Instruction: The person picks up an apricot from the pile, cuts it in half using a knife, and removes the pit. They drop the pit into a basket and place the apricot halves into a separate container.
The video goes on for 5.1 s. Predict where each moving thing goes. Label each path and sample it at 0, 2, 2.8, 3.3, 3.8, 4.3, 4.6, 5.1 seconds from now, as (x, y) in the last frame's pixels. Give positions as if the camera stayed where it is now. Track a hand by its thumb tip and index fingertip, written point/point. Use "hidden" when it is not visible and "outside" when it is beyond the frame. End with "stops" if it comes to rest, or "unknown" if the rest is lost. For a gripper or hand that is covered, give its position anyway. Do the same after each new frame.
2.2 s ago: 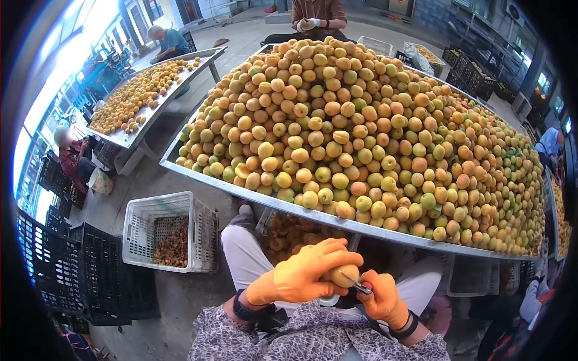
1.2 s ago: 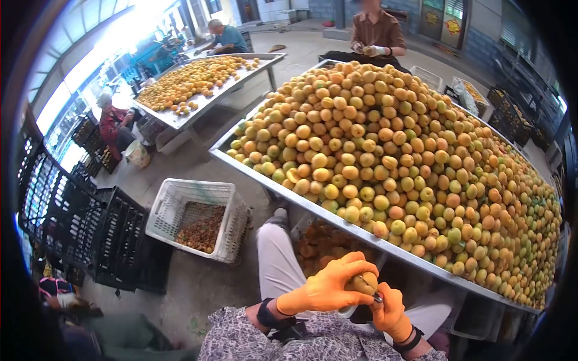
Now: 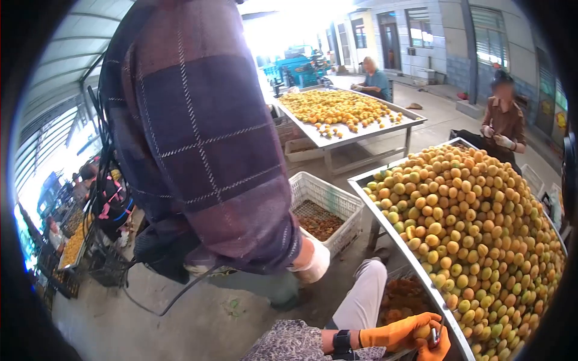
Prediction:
red-handled curved knife: (434, 336) (475, 319) (462, 337) (440, 312) (437, 305) (425, 299) (425, 296) (447, 282)
yellow-orange apricot: (423, 333) (438, 313) (439, 314) (420, 308) (407, 281) (388, 261) (395, 254) (406, 241)
left hand: (426, 323)/(437, 320) (446, 297)/(447, 308) (447, 295)/(445, 315) (427, 288)/(425, 304) (404, 255)/(414, 283) (386, 241)/(394, 261) (344, 169)/(345, 186) (412, 232)/(414, 239)
right hand: (421, 340)/(433, 322) (465, 323)/(454, 325) (454, 336)/(463, 327) (430, 314)/(433, 305) (423, 312)/(426, 301) (410, 307)/(412, 295) (412, 302)/(415, 289) (428, 284)/(438, 271)

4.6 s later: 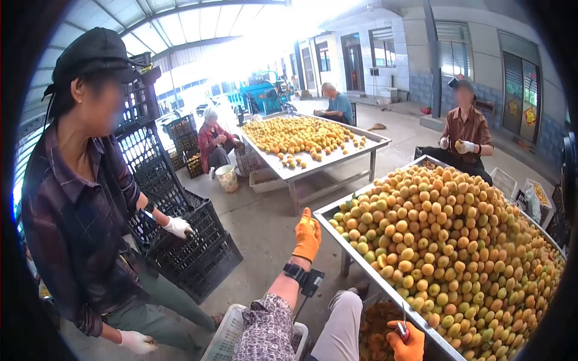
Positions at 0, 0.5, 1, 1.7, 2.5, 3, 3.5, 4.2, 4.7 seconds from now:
red-handled curved knife: (403, 328) (424, 312) (413, 324) (422, 337) (420, 342) (423, 345) (425, 347) outside outside
yellow-orange apricot: (366, 292) (377, 278) (404, 333) (413, 338) (410, 345) hidden hidden (403, 321) (410, 351)
left hand: (307, 208)/(310, 225) (382, 269)/(385, 275) (409, 322)/(415, 323) (414, 317)/(423, 334) (416, 331)/(417, 343) (419, 332)/(422, 340) (421, 345)/(421, 350) (406, 313)/(410, 316) (417, 344)/(418, 346)
right hand: (390, 335)/(391, 323) (404, 317)/(414, 302) (394, 338)/(411, 325) (408, 346)/(426, 325) (407, 346)/(417, 336) (418, 356)/(426, 347) (414, 353)/(421, 346) outside outside

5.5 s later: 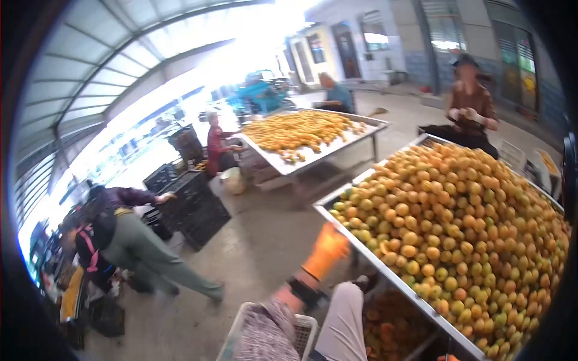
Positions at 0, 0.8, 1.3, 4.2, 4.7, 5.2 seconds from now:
red-handled curved knife: (453, 360) (419, 344) (432, 347) hidden (401, 333) (448, 344)
left hand: (332, 219)/(330, 211) (340, 219)/(337, 211) (399, 209)/(393, 204) unknown
right hand: (442, 360)/(442, 355) (414, 350)/(416, 346) (425, 350)/(429, 345) unknown

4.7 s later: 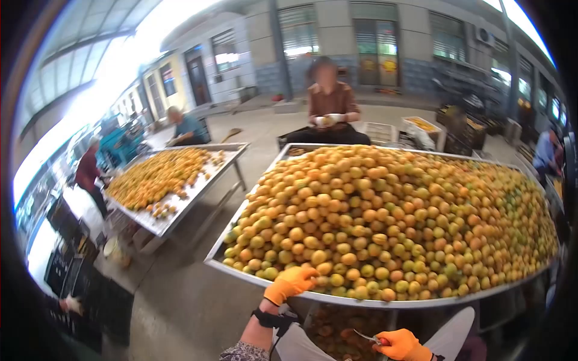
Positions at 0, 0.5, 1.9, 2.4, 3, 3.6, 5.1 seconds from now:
red-handled curved knife: (375, 340) (424, 320) (407, 333) (407, 335) (407, 333) (414, 342) (428, 319)
yellow-orange apricot: hidden (373, 213) (398, 323) (402, 325) (407, 326) (416, 337) (370, 317)
left hand: (317, 280)/(318, 274) (373, 217)/(372, 211) (387, 324)/(403, 311) (396, 325)/(407, 316) (414, 334)/(413, 315) (426, 344)/(423, 325) (382, 323)/(377, 310)
right hand: (377, 347)/(377, 341) (422, 327)/(423, 321) (410, 339)/(406, 337) (406, 341)/(402, 336) (408, 341)/(400, 331) (413, 348)/(395, 339) (422, 332)/(418, 330)

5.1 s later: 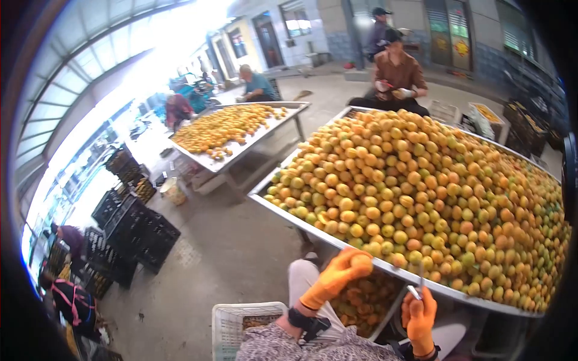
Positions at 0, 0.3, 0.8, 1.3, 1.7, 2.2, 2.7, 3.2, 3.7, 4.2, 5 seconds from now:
red-handled curved knife: (415, 291) (396, 290) (382, 290) (382, 278) (387, 250) (407, 247) (405, 256) (386, 278) (386, 276) (382, 278) (382, 279)
yellow-orange apricot: (361, 263) (380, 289) (374, 289) (376, 278) (370, 259) (391, 260) (387, 272) (376, 288) stops
left hand: (370, 272)/(372, 260) (376, 279)/(391, 271) (376, 280)/(383, 271) (378, 260)/(391, 267) (362, 255)/(364, 249) (347, 245)/(362, 257) (369, 266)/(376, 266) (377, 283)/(377, 280) (373, 282)/(374, 280) (371, 282)/(370, 285) (370, 284)/(371, 285)
right hand: (403, 301)/(402, 299) (378, 306)/(387, 280) (369, 302)/(377, 276) (367, 287)/(381, 266) (377, 259)/(369, 255) (406, 260)/(386, 254) (384, 278)/(384, 265) (370, 298)/(373, 283) (370, 294)/(372, 282) (370, 288)/(372, 277) (367, 291)/(371, 277)

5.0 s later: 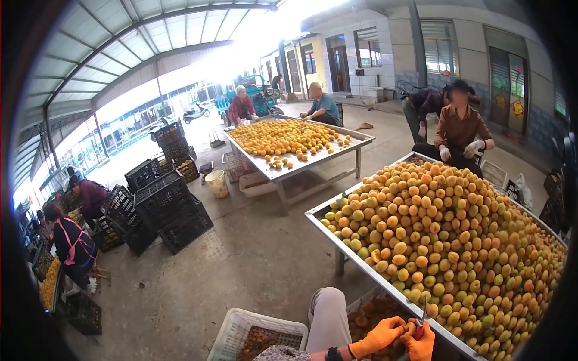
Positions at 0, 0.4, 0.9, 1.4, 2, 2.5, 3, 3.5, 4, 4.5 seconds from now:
red-handled curved knife: (421, 324) (426, 322) (468, 314) (479, 320) (466, 337) (477, 358) (482, 352) (478, 315) (441, 315) (427, 308)
yellow-orange apricot: (409, 329) (414, 326) (454, 316) (464, 320) hidden hidden hidden hidden hidden hidden
yellow-green apricot: hidden hidden hidden hidden hidden hidden hidden (452, 272) (404, 294) (368, 278)
left hand: (406, 326)/(406, 328) (408, 323)/(407, 324) (399, 329)/(400, 330) (400, 320)/(402, 326) (396, 331)/(396, 335) (453, 314)/(456, 307) (465, 243)/(470, 229) (449, 266)/(457, 267) (401, 284)/(414, 289) (361, 270)/(376, 273)
right hand: (404, 333)/(411, 320) (408, 331)/(416, 320) (457, 317)/(455, 311) (468, 323)/(465, 316) (453, 336)/(458, 331) (469, 354)/(467, 353) (469, 352)/(470, 348) (478, 320)/(470, 321) (442, 321)/(433, 320) (430, 312)/(421, 312)

